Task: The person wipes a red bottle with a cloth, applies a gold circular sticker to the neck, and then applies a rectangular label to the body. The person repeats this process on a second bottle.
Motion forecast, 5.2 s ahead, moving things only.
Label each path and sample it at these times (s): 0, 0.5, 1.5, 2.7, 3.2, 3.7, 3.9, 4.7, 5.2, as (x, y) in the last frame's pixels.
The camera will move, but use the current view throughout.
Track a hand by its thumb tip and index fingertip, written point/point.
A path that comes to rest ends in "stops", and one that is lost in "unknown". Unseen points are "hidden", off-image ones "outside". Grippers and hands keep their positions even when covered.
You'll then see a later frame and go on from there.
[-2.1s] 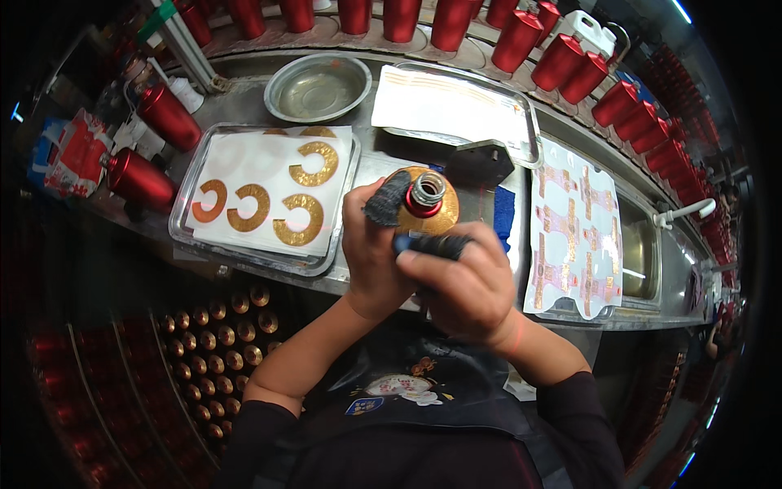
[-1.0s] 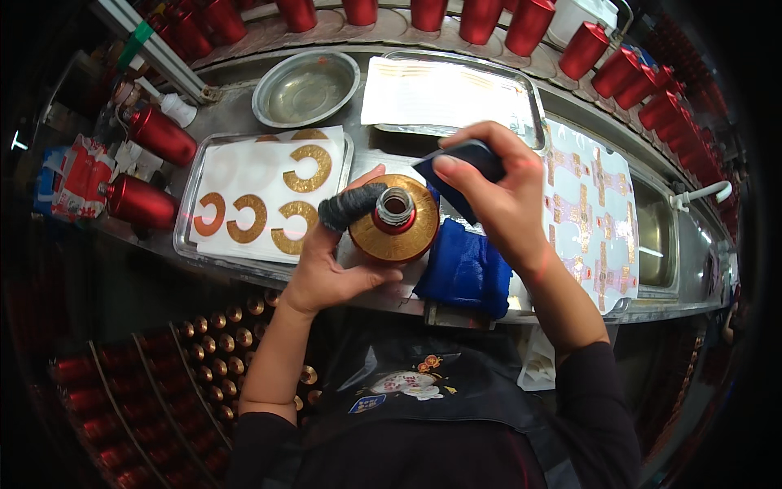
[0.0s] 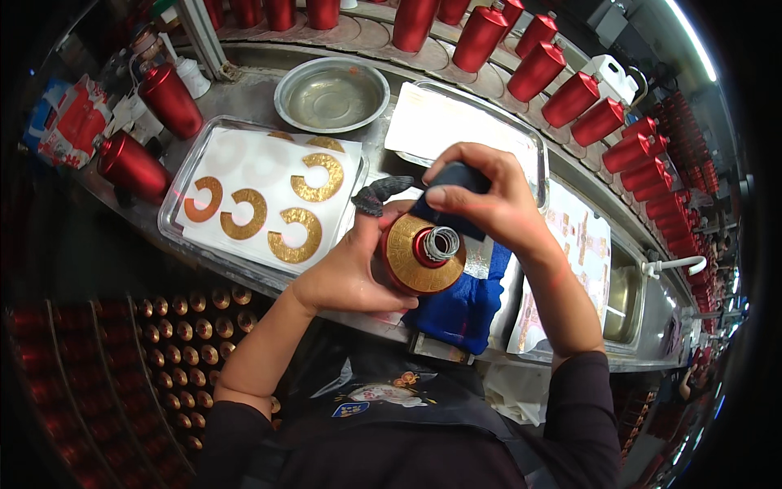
red bottle with gold shoulder: (419, 254) (416, 253) (418, 235) (485, 279) stops
dark blue squeegee card: (455, 186) (479, 192) (474, 305) (520, 362) (529, 340) (565, 213) (606, 262) (496, 381) (503, 377)
thin gold decal strip: hidden hidden hidden hidden hidden hidden (587, 197) (461, 329) (469, 332)
left hand: (415, 305)/(413, 194) (413, 304)/(417, 208) (436, 272)/(395, 189) (416, 129)/(395, 126) (389, 100)/(370, 85) (556, 145)/(548, 119) (582, 181)/(570, 148) (434, 318)/(418, 272) (454, 330)/(464, 269)
right hand: (434, 193)/(439, 176) (451, 200)/(459, 184) (469, 308)/(477, 280) (517, 328)/(525, 290) (534, 304)/(541, 272) (561, 181)/(551, 147) (592, 222)/(583, 221) (485, 338)/(491, 340) (494, 334)/(498, 337)

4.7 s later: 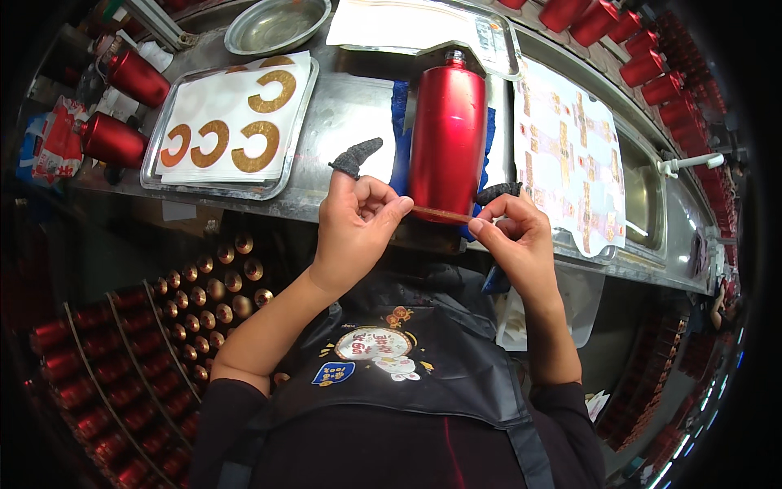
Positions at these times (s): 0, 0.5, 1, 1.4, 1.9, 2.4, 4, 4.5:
dark blue squeegee card: (496, 280) (505, 275) (530, 284) (520, 282) (515, 280) (516, 280) (516, 284) (506, 278)
thin gold decal strip: (440, 214) (451, 217) (475, 221) (461, 219) (465, 220) (467, 220) (460, 220) (452, 218)
left hand: (404, 203)/(377, 154) (435, 219)/(421, 135) (454, 211)/(405, 132) (425, 195)/(393, 131) (440, 212)/(400, 135) (442, 214)/(403, 138) (426, 207)/(397, 140) (428, 221)/(403, 147)
right hand: (474, 224)/(483, 228) (485, 219)/(491, 223) (516, 231)/(520, 235) (505, 231)/(508, 236) (499, 228)/(504, 232) (501, 228)/(506, 233) (501, 228)/(505, 236) (493, 227)/(498, 233)

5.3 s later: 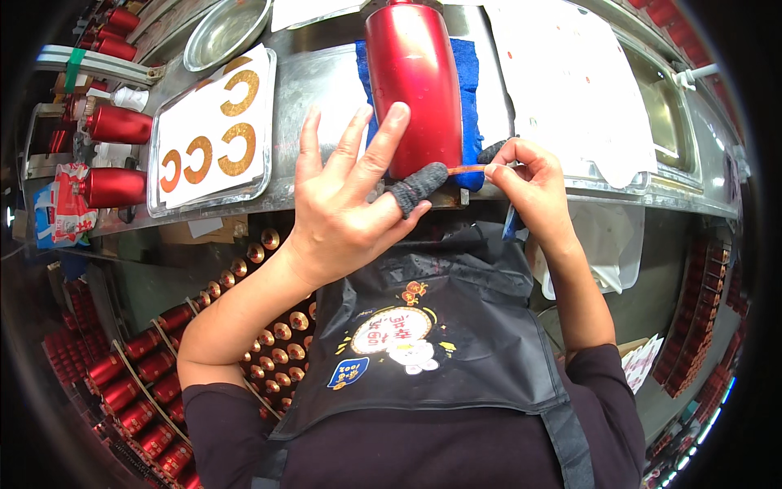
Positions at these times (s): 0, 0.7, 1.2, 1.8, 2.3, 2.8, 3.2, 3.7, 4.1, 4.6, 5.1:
dark blue squeegee card: (510, 222) (514, 245) (509, 231) (505, 237) (509, 232) (502, 234) (512, 238) (513, 235) (504, 234) (512, 244) (509, 229)
thin gold decal strip: (457, 170) (436, 176) (462, 171) (433, 175) (444, 173) (427, 175) (438, 177) (442, 174) (439, 176) (436, 179) (430, 176)
left hand: (410, 203)/(404, 183) (399, 208)/(392, 161) (416, 189)/(442, 169) (401, 215)/(388, 176) (412, 203)/(424, 177) (412, 196)/(388, 143) (407, 212)/(395, 178) (401, 207)/(396, 175) (440, 184)/(452, 156) (398, 214)/(387, 180) (422, 195)/(442, 173)
right hand: (489, 170)/(496, 175) (484, 182)/(493, 186) (479, 175)/(488, 179) (474, 175)/(482, 181) (478, 174)/(485, 178) (468, 179)/(475, 182) (479, 178)/(485, 182) (481, 175)/(489, 181) (471, 175)/(478, 179) (481, 180)/(489, 184) (476, 173)/(481, 176)

